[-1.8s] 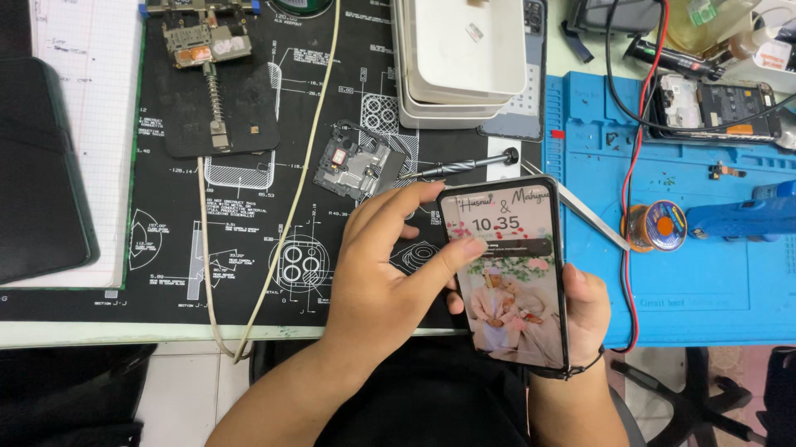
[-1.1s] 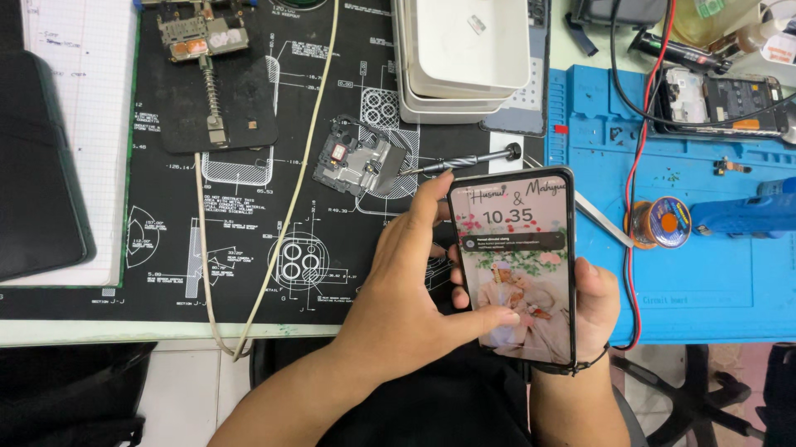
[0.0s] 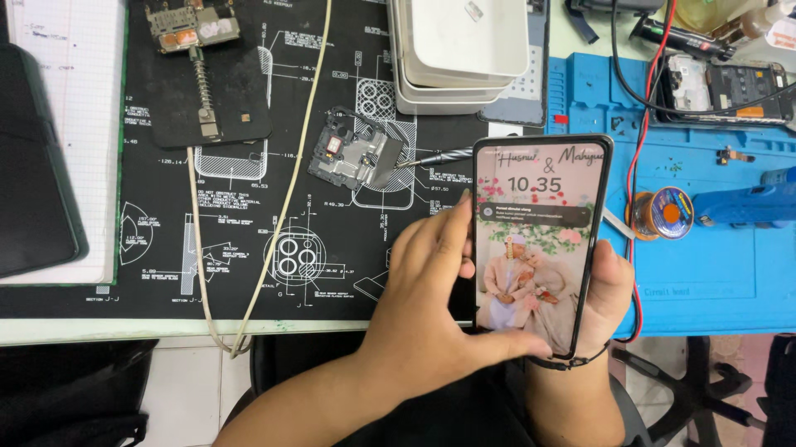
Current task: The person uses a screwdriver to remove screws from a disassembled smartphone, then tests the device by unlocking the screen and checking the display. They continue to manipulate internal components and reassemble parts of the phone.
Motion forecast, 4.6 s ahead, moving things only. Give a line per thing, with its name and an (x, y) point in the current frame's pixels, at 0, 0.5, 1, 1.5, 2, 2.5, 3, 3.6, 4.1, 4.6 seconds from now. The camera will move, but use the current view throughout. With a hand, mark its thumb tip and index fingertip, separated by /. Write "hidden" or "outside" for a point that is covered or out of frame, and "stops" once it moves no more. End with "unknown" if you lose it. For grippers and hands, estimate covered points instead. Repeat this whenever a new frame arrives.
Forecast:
smartphone with back cover removed: (536, 246) (525, 250) (517, 269) (510, 271) (520, 270) (516, 271) (523, 270) (512, 268) (507, 276) (477, 262)
left hand: (532, 352)/(464, 207) (529, 309)/(461, 212) (462, 225)/(455, 179) (466, 237)/(448, 184) (513, 312)/(457, 175) (515, 307)/(455, 173) (513, 344)/(450, 178) (498, 277)/(446, 180) (501, 293)/(443, 180) (445, 316)/(416, 209)
right hand: (614, 246)/(541, 200) (601, 254)/(524, 204) (601, 270)/(492, 218) (587, 269)/(477, 218) (594, 278)/(506, 234) (593, 272)/(532, 229) (597, 276)/(496, 228) (583, 263)/(503, 216) (565, 285)/(515, 232) (473, 308)/(460, 227)

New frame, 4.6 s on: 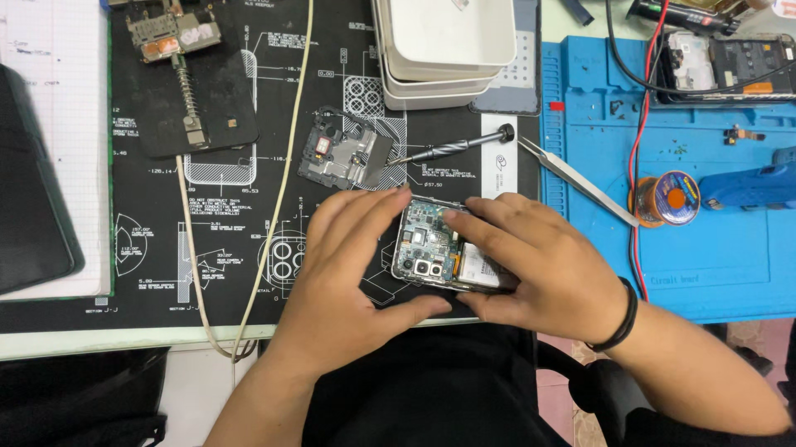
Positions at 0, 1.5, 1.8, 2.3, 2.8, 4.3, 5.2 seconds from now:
smartphone with back cover removed: (470, 251) (465, 251) (466, 248) (467, 247) (467, 249) (488, 280) (556, 277)
left hand: (439, 307)/(403, 197) (431, 298)/(410, 210) (432, 300)/(415, 232) (431, 297)/(416, 230) (432, 296)/(416, 232) (428, 312)/(441, 240) (560, 272)/(524, 232)
right hand: (469, 298)/(451, 214) (460, 301)/(442, 233) (455, 302)/(443, 230) (449, 303)/(444, 237) (448, 299)/(453, 242) (493, 332)/(475, 231) (639, 249)/(497, 212)

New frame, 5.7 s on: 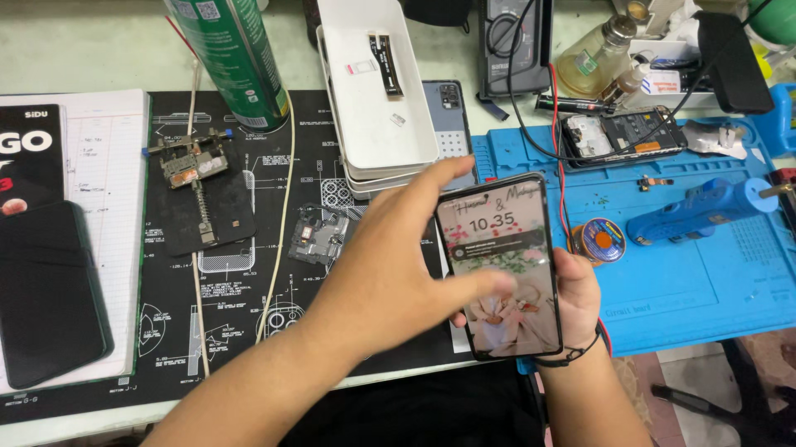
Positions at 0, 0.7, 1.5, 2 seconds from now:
smartphone with back cover removed: (502, 267) (497, 277) (448, 267) (444, 283)
left hand: (509, 282)/(470, 158) (474, 251)/(447, 187) (428, 316)/(394, 212) (382, 319)/(328, 224)
right hand: (567, 247)/(479, 226) (562, 269)/(477, 236) (445, 316)/(432, 254) (450, 330)/(417, 274)

